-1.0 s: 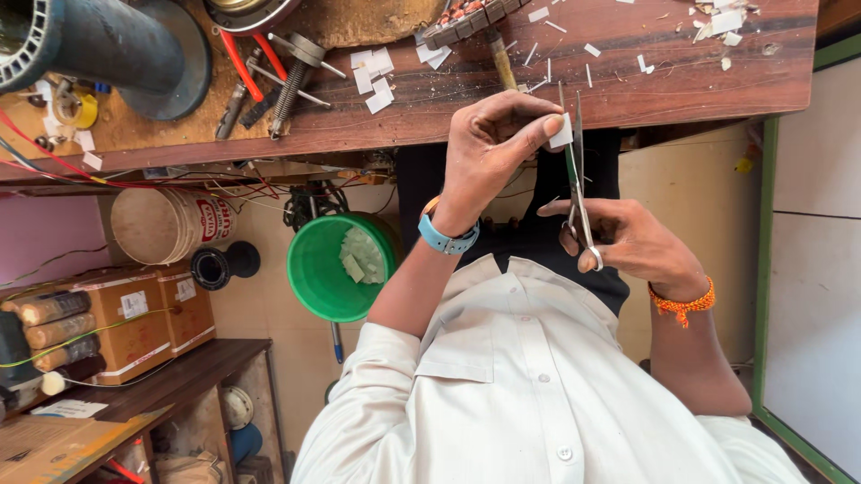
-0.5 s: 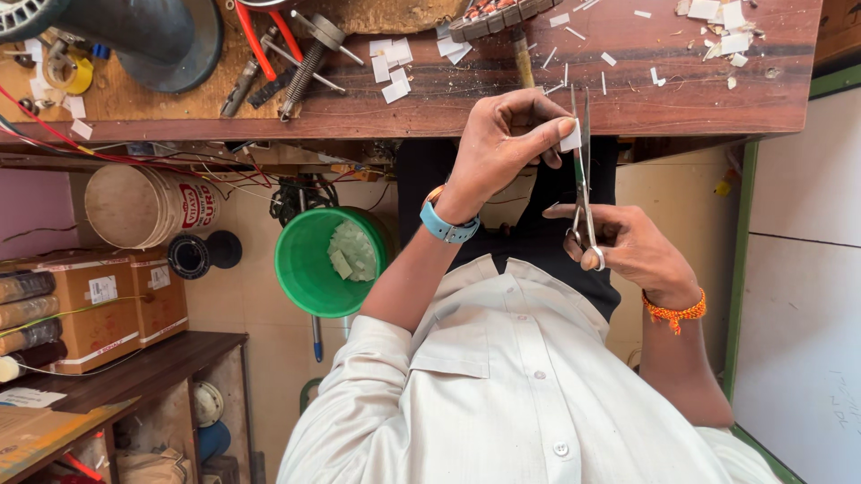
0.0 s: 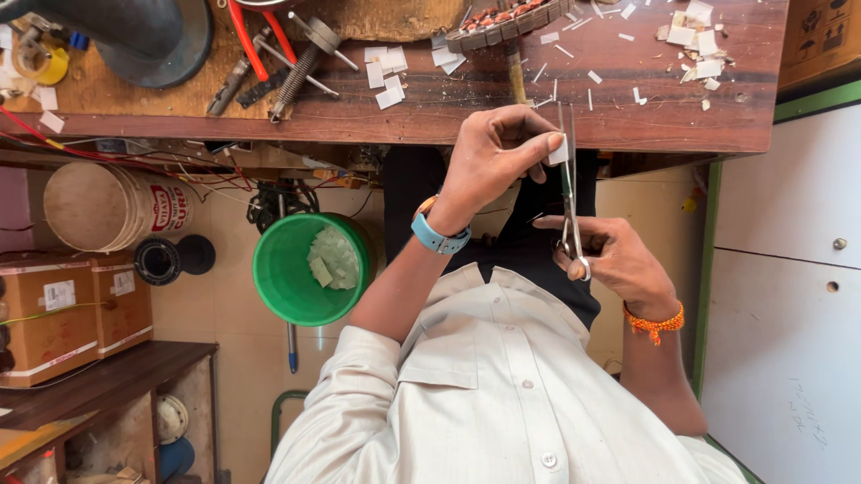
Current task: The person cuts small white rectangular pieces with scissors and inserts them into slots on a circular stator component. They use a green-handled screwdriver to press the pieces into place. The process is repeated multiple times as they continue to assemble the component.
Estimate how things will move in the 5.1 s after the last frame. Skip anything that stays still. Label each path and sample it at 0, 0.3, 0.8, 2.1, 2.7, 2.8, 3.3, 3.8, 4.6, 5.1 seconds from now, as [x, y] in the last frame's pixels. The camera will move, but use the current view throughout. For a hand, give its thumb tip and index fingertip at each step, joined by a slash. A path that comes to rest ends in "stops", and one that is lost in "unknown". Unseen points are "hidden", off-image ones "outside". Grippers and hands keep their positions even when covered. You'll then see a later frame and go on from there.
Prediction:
metal scissors: [568, 195] [571, 197] [708, 156] [556, 164] [599, 156] [611, 146] [660, 174] [548, 217] [545, 208] [548, 204]
small white rectangular paper piece: [558, 151] [557, 150] [549, 161] [519, 192] [535, 194] [538, 195] [557, 198] [528, 160] stops
left hand: [556, 139]/[556, 141] [558, 136]/[557, 141] [554, 162]/[566, 150] [517, 197]/[521, 188] [528, 204]/[546, 192] [538, 199]/[552, 182] [548, 209]/[552, 186] [522, 152]/[526, 144] stops
right hand: [555, 271]/[539, 227] [555, 267]/[549, 243] [624, 207]/[607, 178] [518, 200]/[528, 173] [532, 182]/[558, 157] [538, 179]/[563, 151] [551, 213]/[575, 192] [548, 293]/[517, 245] [535, 284]/[522, 239] [538, 277]/[530, 246]

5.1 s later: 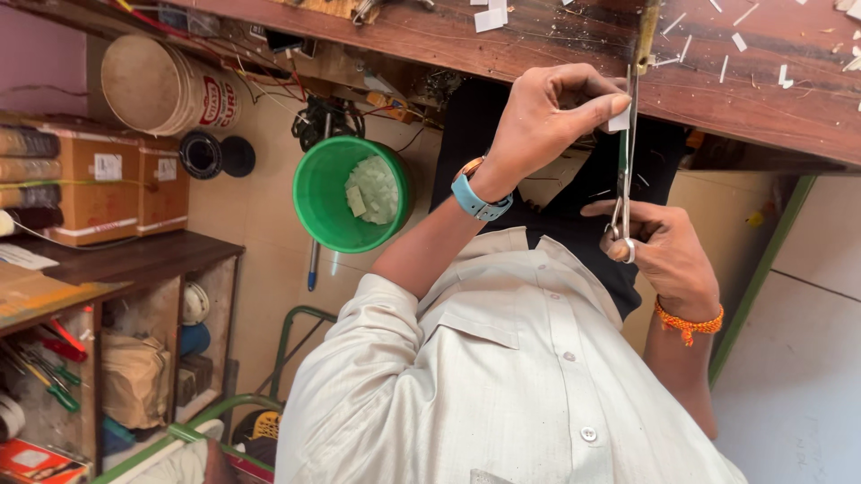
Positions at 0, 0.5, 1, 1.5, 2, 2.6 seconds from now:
metal scissors: [626, 172] [666, 180] [745, 145] [626, 181] [623, 178] [789, 39]
small white rectangular paper piece: [619, 117] [622, 104] [633, 128] [625, 121] [613, 116] [574, 155]
left hand: [620, 101]/[620, 102] [622, 88]/[623, 91] [620, 132]/[632, 109] [617, 113]/[627, 107] [611, 104]/[615, 104] [570, 151]/[573, 144]
right hand: [594, 247]/[590, 214] [620, 228]/[623, 205] [645, 197]/[657, 155] [588, 258]/[594, 222] [593, 248]/[598, 231] [746, 123]/[804, 73]

